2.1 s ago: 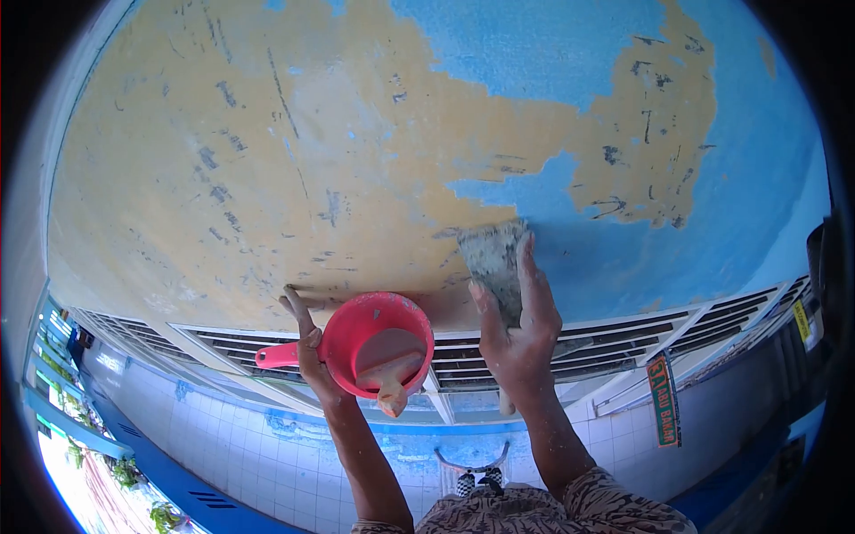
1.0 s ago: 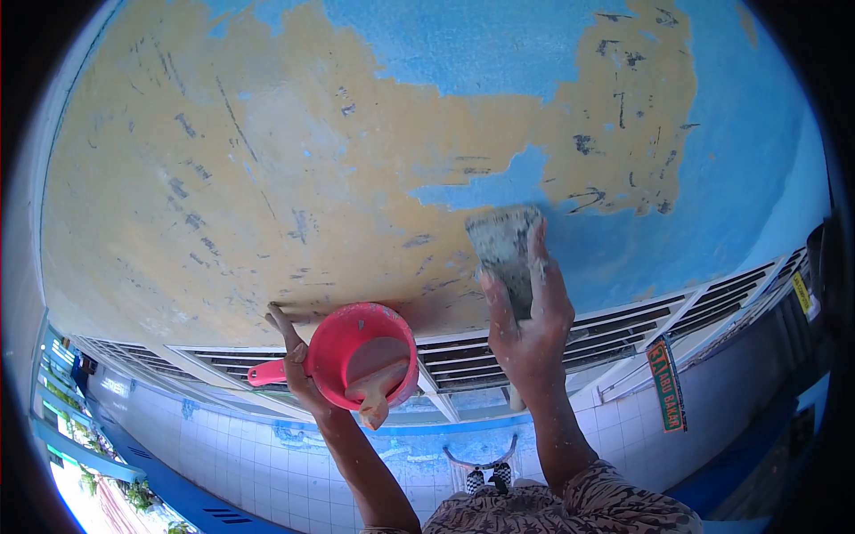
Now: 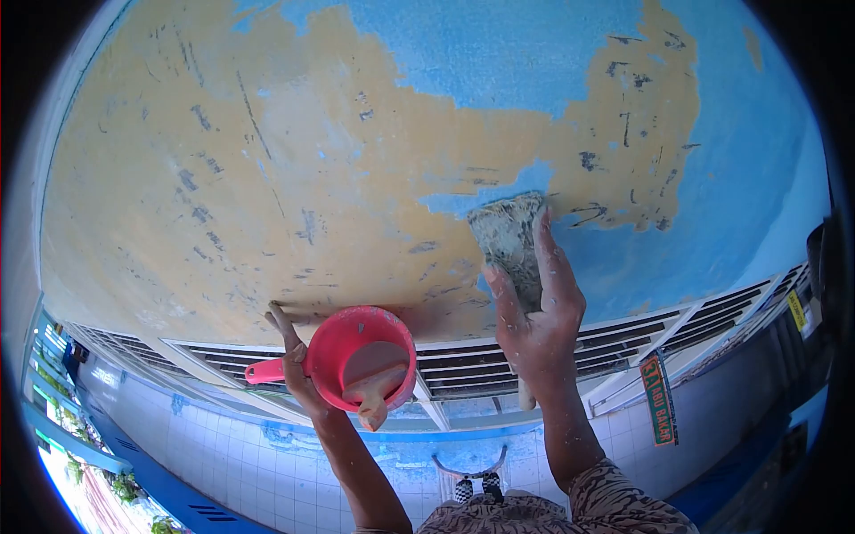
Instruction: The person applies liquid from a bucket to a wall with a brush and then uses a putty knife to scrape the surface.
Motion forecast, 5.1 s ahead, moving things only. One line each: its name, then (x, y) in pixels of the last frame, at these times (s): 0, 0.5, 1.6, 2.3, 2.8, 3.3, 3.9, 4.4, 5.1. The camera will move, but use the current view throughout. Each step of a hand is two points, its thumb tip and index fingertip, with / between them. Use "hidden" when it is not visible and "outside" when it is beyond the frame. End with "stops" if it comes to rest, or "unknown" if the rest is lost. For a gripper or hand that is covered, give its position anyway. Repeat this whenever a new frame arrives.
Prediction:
paint-crusted putty knife: (512, 250) (500, 251) (446, 252) (530, 251) (531, 211) (519, 250) (518, 225) (477, 235) (547, 414)
right hand: (497, 277)/(540, 217) (486, 273)/(528, 212) (434, 268)/(474, 201) (514, 264)/(565, 207) (512, 234)/(570, 172) (502, 268)/(556, 207) (502, 249)/(557, 181) (463, 267)/(510, 199) (547, 423)/(549, 409)

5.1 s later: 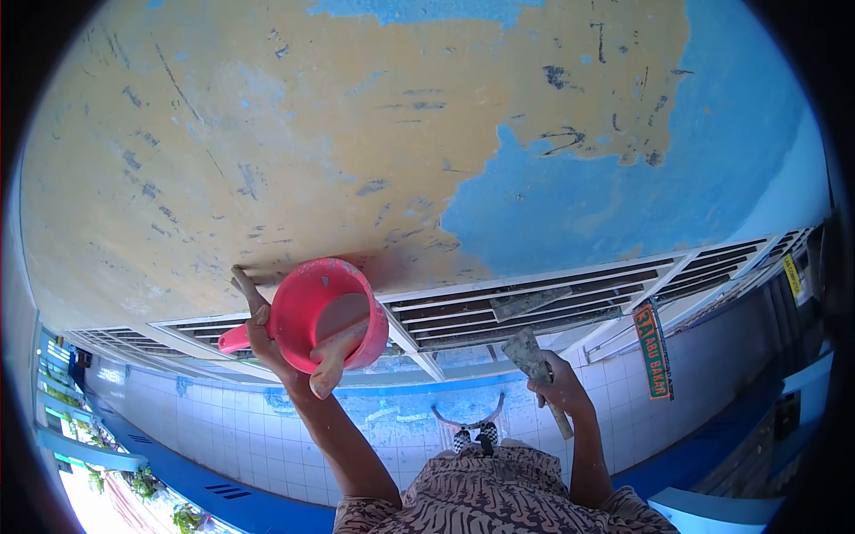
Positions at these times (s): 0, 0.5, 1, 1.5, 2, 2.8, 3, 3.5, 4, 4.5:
paint-crusted putty knife: (534, 366) (477, 310) (465, 295) (463, 282) (465, 293) (465, 285) (461, 279) (460, 259) (467, 253) (469, 249)
right hand: (534, 376)/(536, 359) (484, 303)/(472, 316) (474, 283)/(456, 295) (467, 269)/(452, 277) (471, 277)/(453, 282) (468, 269)/(456, 281) (463, 266)/(452, 276) (471, 250)/(463, 270) (467, 242)/(465, 264) (473, 236)/(467, 255)

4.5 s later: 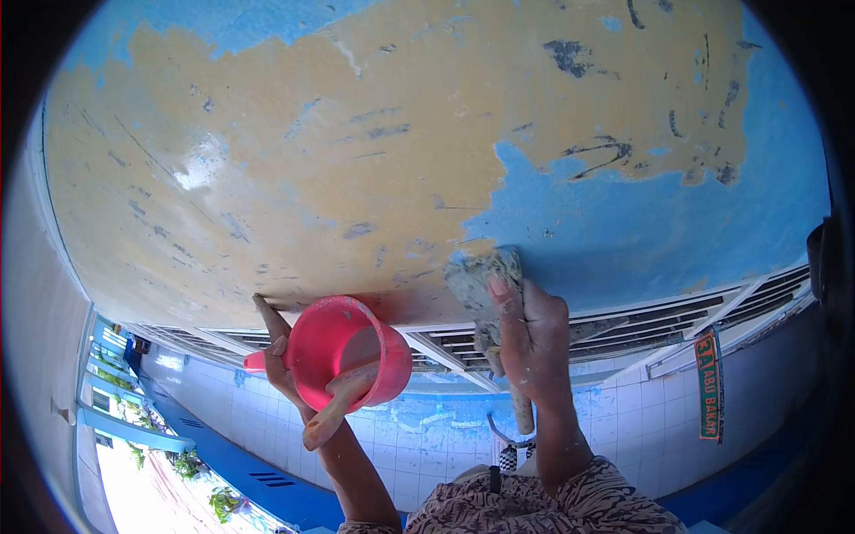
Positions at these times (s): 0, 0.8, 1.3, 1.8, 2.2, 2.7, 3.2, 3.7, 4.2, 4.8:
paint-crusted putty knife: (489, 295) (493, 270) (528, 303) (518, 259) (537, 328) (534, 316) (533, 289) (525, 337) (515, 301) (515, 314)
left hand: (273, 335)/(258, 294) (278, 330)/(266, 288) (276, 326)/(267, 284) (277, 328)/(270, 283) (284, 324)/(276, 282) (281, 326)/(274, 282) (276, 336)/(268, 286) (275, 341)/(267, 296) unknown
right hand: (492, 281)/(488, 301) (508, 262)/(499, 283) (539, 278)/(518, 295) (535, 234)/(519, 266) (549, 310)/(536, 329) (544, 301)/(530, 316) (544, 268)/(537, 287) (536, 314)/(526, 333) (526, 283)/(515, 294) (525, 287)/(509, 301)

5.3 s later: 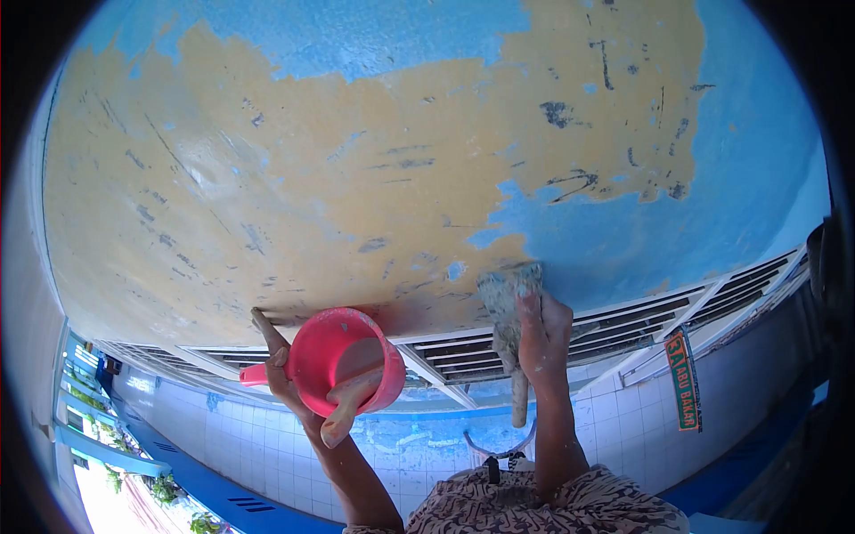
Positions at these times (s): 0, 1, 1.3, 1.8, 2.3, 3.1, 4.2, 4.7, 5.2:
red plastic dipper bucket: (345, 362) (382, 445) (409, 457) (420, 460) (408, 462) (414, 462) (395, 423) (442, 440) (462, 439)
paintbrush with wooden handle: (349, 402) (396, 474) (420, 485) (428, 487) (419, 488) (425, 487) (409, 452) (447, 471) (465, 468)
paint-crusted putty knife: (510, 306) (512, 286) (506, 289) (478, 264) (471, 320) (435, 310) (531, 333) (534, 330) (546, 338)
left hand: (277, 353)/(266, 312) (324, 438)/(351, 415) (353, 448)/(380, 424) (365, 449)/(392, 424) (355, 453)/(380, 430) (361, 455)/(386, 433) (328, 411)/(358, 386) (384, 423)/(416, 406) (408, 417)/(438, 403)
right hand: (525, 287)/(510, 303) (525, 251)/(515, 278) (515, 261)/(506, 283) (489, 247)/(486, 276) (477, 293)/(481, 314) (431, 286)/(442, 298) (529, 310)/(530, 319) (537, 316)/(537, 314) (543, 323)/(539, 334)

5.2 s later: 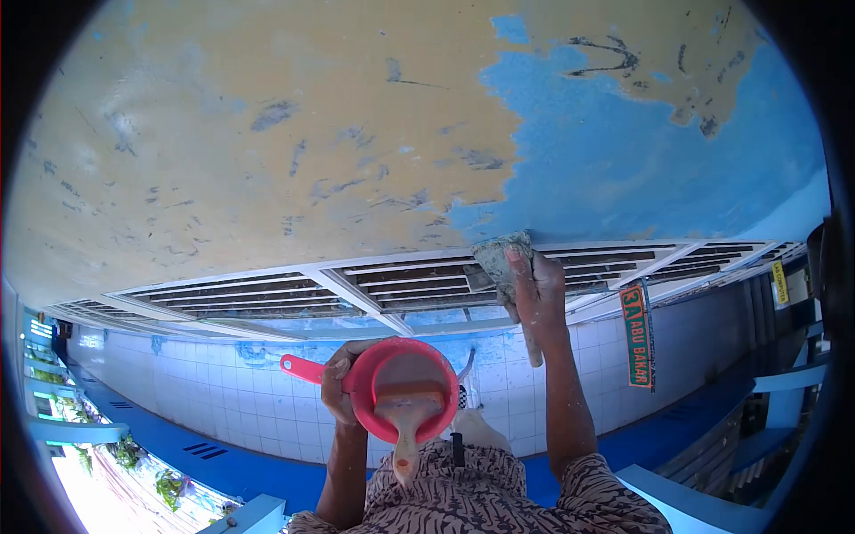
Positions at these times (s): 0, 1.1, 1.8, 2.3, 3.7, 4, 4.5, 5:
red plastic dipper bucket: (402, 390) (389, 409) (396, 405) hidden (370, 416) stops
paintbrush with wooden handle: (407, 426) (396, 438) (402, 429) hidden (378, 442) (377, 440) (383, 439) (377, 442)
paint-crusted putty knife: (508, 271) (484, 265) (482, 265) (484, 229) (472, 260) (472, 259) (460, 252) (437, 245)
left hand: (336, 363)/(372, 343) (332, 388)/(362, 369) (342, 387)/(370, 370) unknown
right hand: (507, 253)/(499, 265) (497, 250)/(482, 275) (494, 250)/(476, 268) (506, 217)/(480, 241) (489, 240)/(472, 260) (487, 239)/(468, 253) (474, 236)/(453, 255) (445, 238)/(430, 253)

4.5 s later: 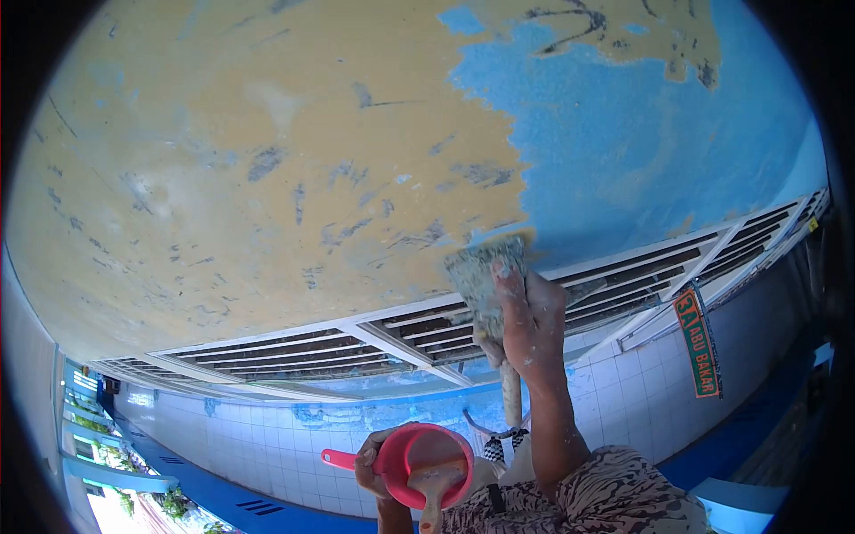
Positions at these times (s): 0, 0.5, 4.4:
paint-crusted putty knife: (490, 284) (466, 281) (517, 200)
right hand: (501, 264)/(485, 290) (473, 272)/(461, 292) (539, 188)/(520, 233)

